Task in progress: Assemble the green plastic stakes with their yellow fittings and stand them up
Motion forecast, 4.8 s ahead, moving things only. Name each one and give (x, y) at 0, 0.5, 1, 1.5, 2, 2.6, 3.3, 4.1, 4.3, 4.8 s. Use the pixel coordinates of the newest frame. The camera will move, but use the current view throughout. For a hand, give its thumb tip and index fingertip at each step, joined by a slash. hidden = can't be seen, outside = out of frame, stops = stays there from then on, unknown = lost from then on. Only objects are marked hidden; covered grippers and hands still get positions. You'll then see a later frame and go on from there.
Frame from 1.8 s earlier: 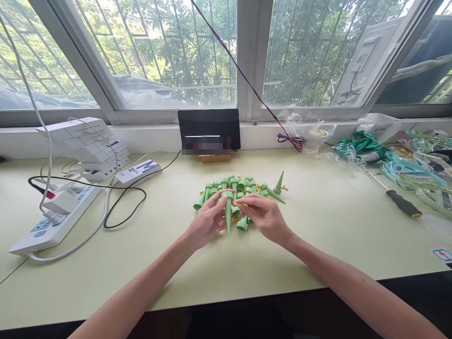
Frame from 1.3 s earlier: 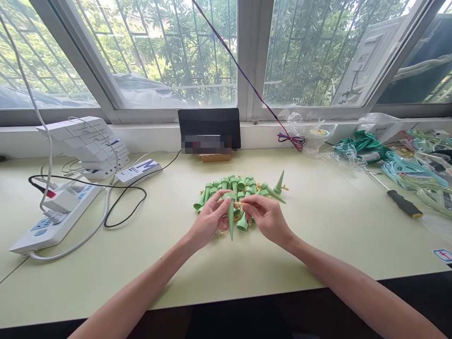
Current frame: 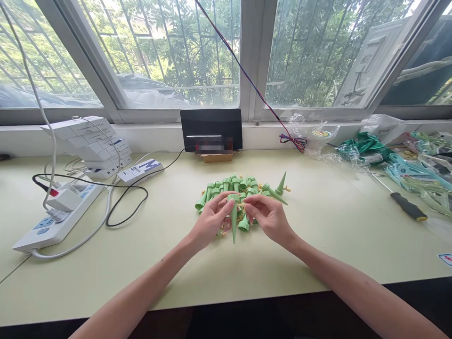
left hand: (235, 200)/(240, 196) (235, 202)/(236, 197) (238, 204)/(236, 200) (236, 202)/(236, 200) (236, 204)/(237, 201) (236, 204)/(238, 200) (236, 204)/(238, 200) (237, 204)/(236, 203) stops
right hand: (246, 207)/(243, 205) (246, 207)/(245, 205) (247, 203)/(246, 210) (246, 205)/(247, 215) (246, 205)/(253, 221) (245, 207)/(247, 217) (245, 208)/(244, 215) (245, 208)/(246, 217) stops

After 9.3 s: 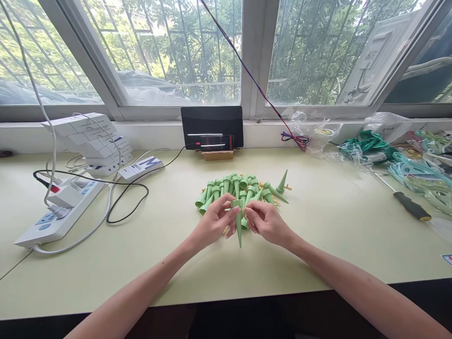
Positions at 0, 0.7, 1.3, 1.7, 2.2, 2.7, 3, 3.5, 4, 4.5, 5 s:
green plastic stake: (239, 223) (239, 223) (236, 227) (233, 242) stops
left hand: (240, 208)/(236, 208) (240, 207)/(237, 208) (237, 212)/(234, 209) (238, 227)/(234, 225) (238, 224)/(235, 221) (225, 229)/(220, 232) (223, 230)/(219, 235) (224, 226)/(220, 234) (230, 213)/(227, 219) (240, 217)/(237, 218) (240, 216)/(239, 217)
right hand: (245, 209)/(250, 222) (244, 209)/(250, 222) (242, 213)/(247, 224) (253, 199)/(256, 211) (253, 199)/(259, 211) (252, 201)/(255, 213) (251, 202)/(253, 213) (249, 204)/(255, 216) (248, 204)/(247, 213) (242, 215)/(237, 217) (243, 212)/(238, 215)

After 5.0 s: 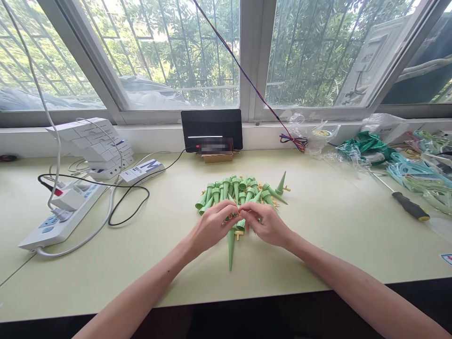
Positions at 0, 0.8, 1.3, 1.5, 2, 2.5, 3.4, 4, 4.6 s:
green plastic stake: (231, 245) (231, 245) (231, 245) (231, 245) (231, 246) (230, 247) (232, 219) (228, 213) (233, 217)
small yellow fitting: hidden (241, 208) (239, 208) (241, 208) (248, 199) (248, 200) (247, 200) (247, 201) (244, 205)
left hand: (240, 217)/(239, 218) (238, 214)/(242, 212) (236, 212)/(238, 218) (236, 212)/(239, 216) (239, 229)/(228, 227) (236, 228)/(231, 228) (234, 207)/(235, 207) (231, 199)/(228, 198) (236, 204)/(233, 202)
right hand: (243, 213)/(237, 216) (242, 212)/(243, 210) (241, 212)/(240, 210) (243, 208)/(242, 211) (250, 201)/(249, 206) (251, 200)/(248, 206) (249, 201)/(247, 205) (251, 203)/(248, 204) (247, 207)/(246, 205)

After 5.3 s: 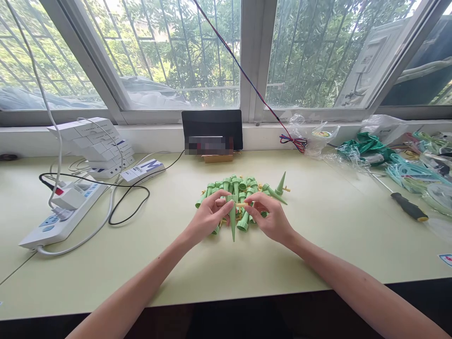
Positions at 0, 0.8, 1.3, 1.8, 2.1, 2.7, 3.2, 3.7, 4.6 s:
left hand: (236, 203)/(234, 201) (237, 205)/(234, 200) (234, 203)/(233, 200) (234, 203)/(233, 201) (235, 204)/(233, 201) (239, 208)/(235, 198) (241, 211)/(236, 199) stops

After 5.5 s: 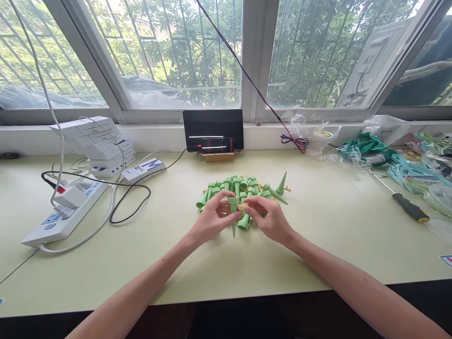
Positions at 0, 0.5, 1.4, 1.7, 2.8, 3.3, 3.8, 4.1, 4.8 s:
right hand: (245, 208)/(244, 206) (246, 206)/(247, 216) (245, 207)/(246, 214) (247, 207)/(243, 211) (246, 207)/(246, 208) (245, 207)/(245, 212) (245, 209)/(242, 208) (246, 208)/(242, 206) (247, 206)/(249, 217)

